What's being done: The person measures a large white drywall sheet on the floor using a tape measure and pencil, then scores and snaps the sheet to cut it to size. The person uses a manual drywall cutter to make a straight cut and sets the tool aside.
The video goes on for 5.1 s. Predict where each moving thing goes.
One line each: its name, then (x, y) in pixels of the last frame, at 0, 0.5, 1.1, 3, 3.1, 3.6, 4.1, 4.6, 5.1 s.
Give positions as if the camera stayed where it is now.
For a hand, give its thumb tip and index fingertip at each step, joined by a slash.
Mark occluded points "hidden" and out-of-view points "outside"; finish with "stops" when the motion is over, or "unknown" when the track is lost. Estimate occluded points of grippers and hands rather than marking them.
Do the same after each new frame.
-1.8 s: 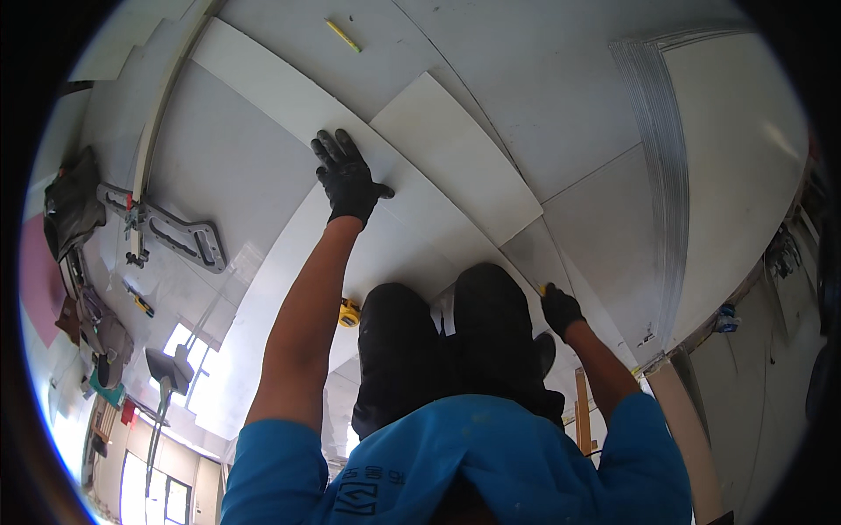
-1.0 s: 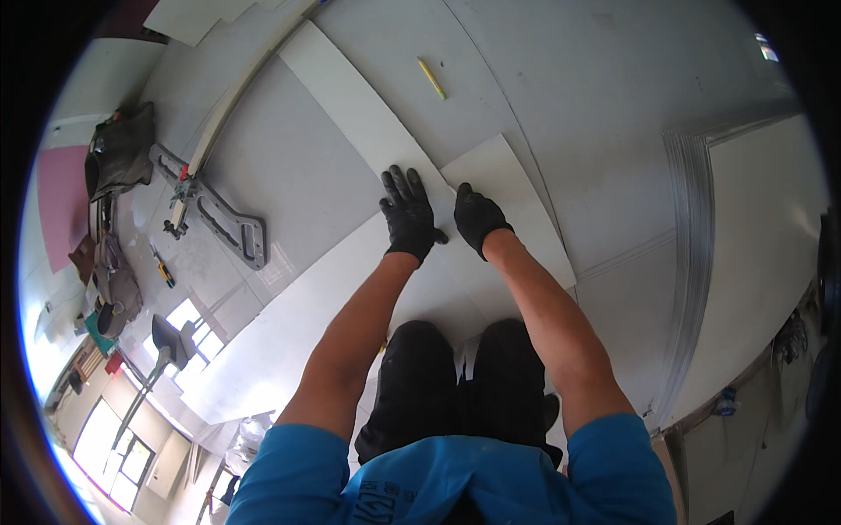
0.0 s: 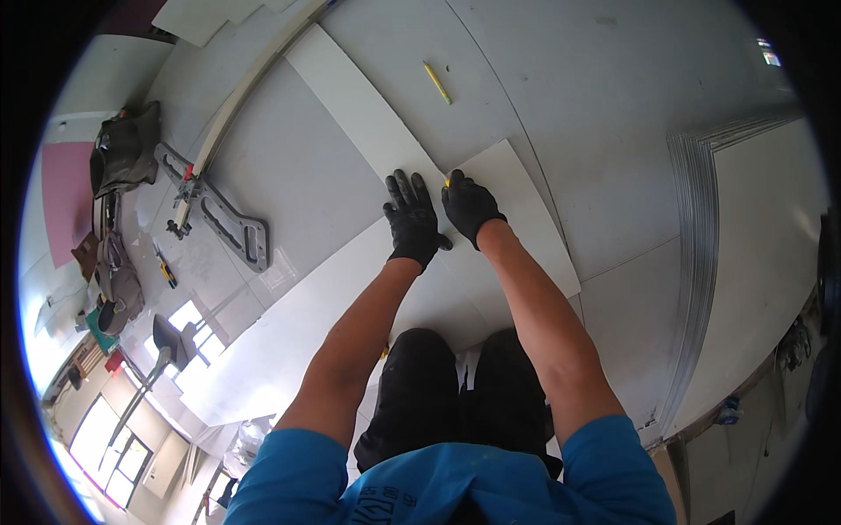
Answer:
long narrow white strip: (427, 203) (427, 206) (445, 229) (441, 208) (441, 208) (441, 208) (467, 228) (597, 237) (653, 217)
yellow utility knife: (447, 184) hidden hidden (590, 232) (588, 231) (590, 265) (554, 358) (670, 381) (653, 394)
left hand: (446, 245)/(413, 176) (446, 243)/(412, 174) (445, 246)/(412, 178) (435, 293)/(408, 230) (434, 292)/(408, 228) (424, 274)/(405, 211) (495, 325)/(490, 301) (458, 341)/(455, 316) (424, 333)/(417, 309)
right hand: (449, 191)/(461, 185) (463, 199)/(466, 199) (574, 384)/(578, 380) (568, 234)/(585, 233) (567, 234)/(585, 233) (573, 240)/(579, 248) (538, 343)/(543, 343) (663, 355)/(669, 355) (662, 373)/(671, 371)

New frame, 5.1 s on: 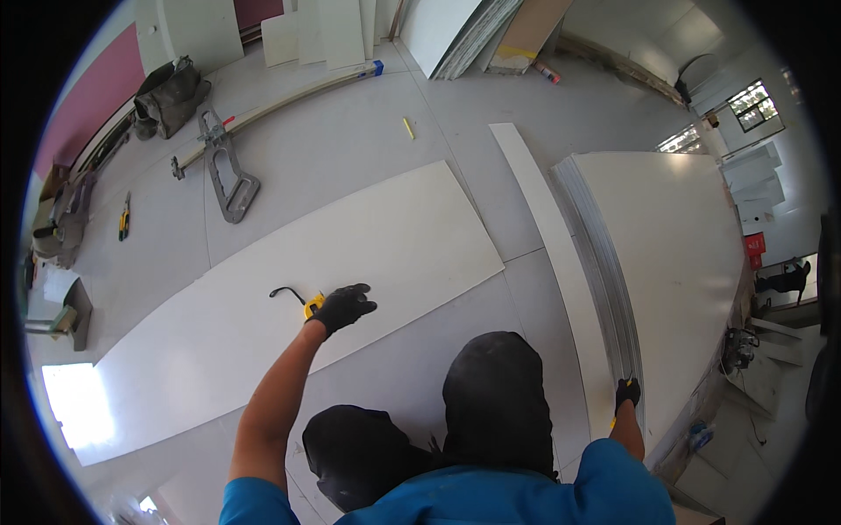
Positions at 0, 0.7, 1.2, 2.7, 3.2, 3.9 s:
large white drywall sheet: (282, 295) (282, 295) (282, 295) (270, 260) (272, 278) (228, 319)
yellow utility knife: (619, 407) (491, 265) (531, 264) (499, 266) (599, 187) (605, 182)
yellow tape measure: (314, 307) (323, 313) hidden (438, 424) stops
small rectangular white drywall offcut: hidden hidden hidden (481, 263) (515, 160) hidden
left hand: (372, 308)/(365, 290) (327, 333)/(313, 306) (306, 388)/(320, 390) (215, 374)/(222, 373) (236, 397)/(239, 389) (299, 380)/(253, 363)
right hand: (618, 379)/(625, 378) (485, 267)/(495, 252) (511, 248)/(512, 244) (481, 262)/(490, 257) (560, 224)/(552, 215) (575, 211)/(558, 199)

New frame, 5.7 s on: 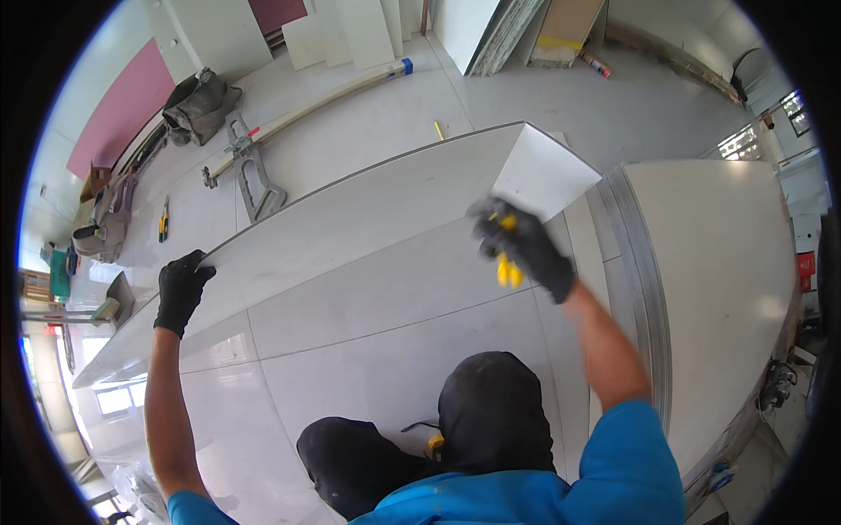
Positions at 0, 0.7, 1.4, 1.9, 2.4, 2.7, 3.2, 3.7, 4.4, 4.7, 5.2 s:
large white drywall sheet: (302, 243) (343, 216) (323, 235) (317, 230) (310, 240) (295, 304) (301, 349) (265, 364) (265, 364) (265, 364) (229, 387)
yellow utility knife: (507, 252) (538, 253) (472, 236) (485, 215) (627, 194) (662, 269) (611, 336) (549, 313) (501, 188) stops
small rectangular white drywall offcut: (544, 175) (541, 189) (530, 196) (530, 196) (556, 192) (570, 230) (565, 319) stops
left hand: (210, 270)/(203, 257) (205, 275)/(198, 261) (208, 282)/(200, 273) (210, 285)/(201, 276) (222, 277)/(214, 267) (239, 334)/(242, 318) (329, 396)/(323, 375) (326, 420)/(314, 401) (364, 452)/(352, 434) (351, 428)/(340, 417) (292, 397)/(303, 394)
right hand: (480, 226)/(488, 219) (548, 224)/(544, 225) (480, 217)/(472, 220) (490, 192)/(484, 195) (577, 150)/(600, 129) (637, 227)/(642, 226) (608, 295)/(615, 297) (543, 295)/(550, 284) (526, 231)/(533, 220) (516, 282)/(526, 271) (550, 256)/(550, 253)

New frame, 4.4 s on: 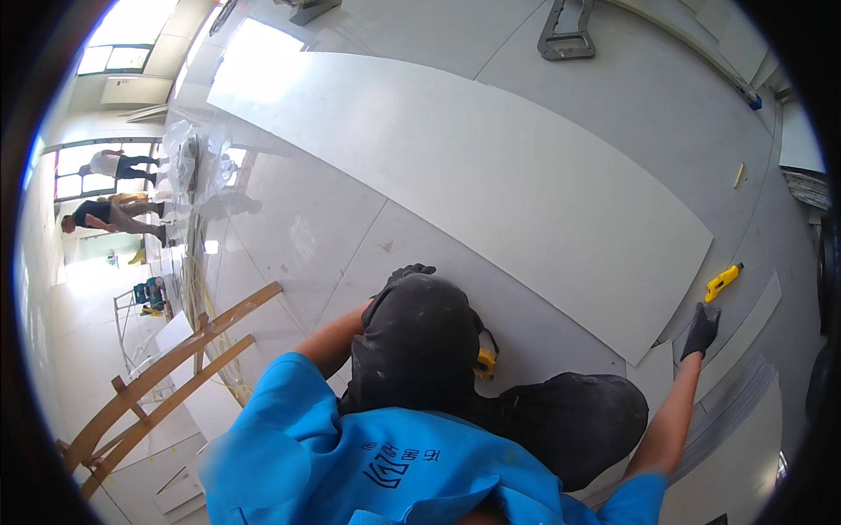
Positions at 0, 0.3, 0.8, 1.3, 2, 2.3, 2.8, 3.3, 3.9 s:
large white drywall sheet: (453, 157) (453, 157) (387, 134) (349, 118) (324, 103) (345, 93) (333, 85) (334, 71) (367, 126)
left hand: (427, 298)/(435, 274) (435, 266)/(436, 247) (417, 192)/(428, 199) (388, 133)/(394, 150) (300, 56)/(305, 72) (300, 47)/(302, 66) (302, 55)/(276, 50) (316, 57)/(327, 61) (294, 62)/(307, 72)
right hand: (701, 307)/(710, 307) (654, 324)/(666, 326) (692, 346)/(692, 342) (725, 345)/(724, 338) (651, 308)/(642, 330) (644, 293)/(630, 307) (636, 290)/(631, 313) (639, 276)/(636, 302) (628, 168)/(637, 168)

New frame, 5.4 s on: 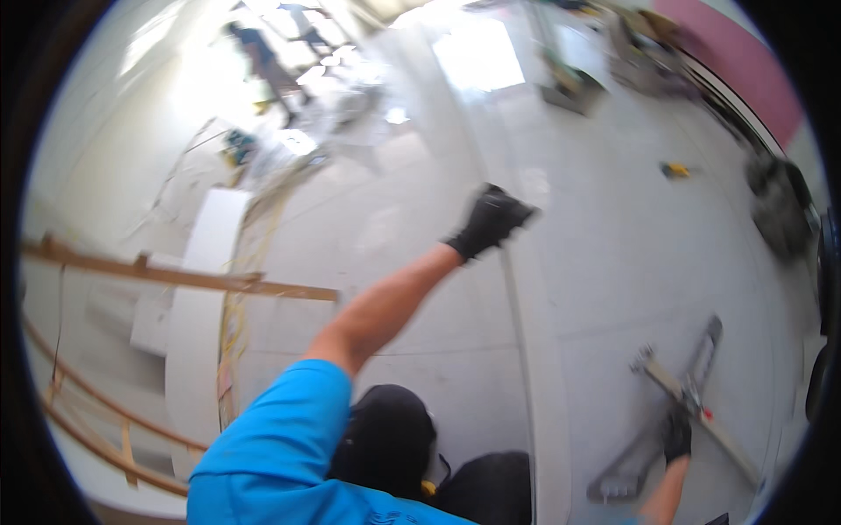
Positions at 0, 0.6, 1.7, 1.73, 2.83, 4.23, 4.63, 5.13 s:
large white drywall sheet: (519, 249) (469, 207) (536, 315) (541, 315) (554, 278) (581, 327) (562, 319) (565, 330)
metal T-shaped drywall cutter: (689, 400) (703, 392) hidden hidden outside stops
left hand: (505, 216)/(492, 231) (527, 224)/(504, 236) (554, 369)/(557, 346) (557, 357)/(560, 334) (576, 280)/(583, 261) (595, 331)/(598, 316) (603, 460)/(687, 428) (625, 443)/(644, 429)
right hand: (671, 406)/(666, 405) (675, 365)/(672, 371) unknown

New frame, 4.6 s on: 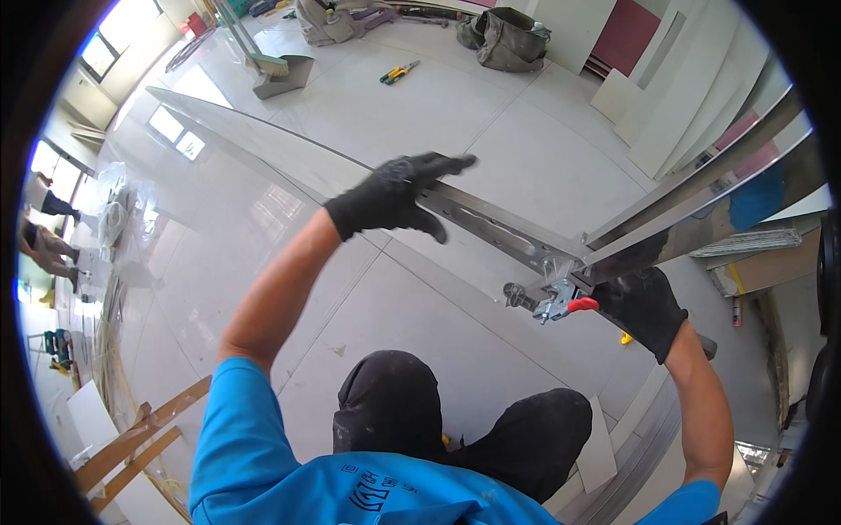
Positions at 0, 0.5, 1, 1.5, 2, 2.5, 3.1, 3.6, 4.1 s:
large white drywall sheet: (335, 177) (337, 180) (315, 170) (323, 181) (337, 174) (317, 208) (343, 267) (347, 250) (347, 250)
metal T-shaped drywall cutter: (568, 282) (560, 278) (558, 286) (557, 285) (569, 283) (647, 337) (595, 315) (594, 309) (557, 289)
left hand: (445, 231)/(472, 160) (450, 213)/(452, 194) (309, 123)/(300, 147) (294, 128)/(294, 142) (303, 126)/(304, 139) (263, 157)/(265, 169) (273, 288)/(282, 289) (314, 306)/(313, 310) (352, 406)/(332, 380)
right hand: (590, 297)/(600, 288) (683, 355)/(685, 332) (684, 347)/(675, 332) (677, 351)/(675, 335) (612, 306)/(602, 294) (661, 355)/(665, 352) (604, 331)/(612, 340) (598, 321)/(596, 331) (562, 303)/(563, 314)

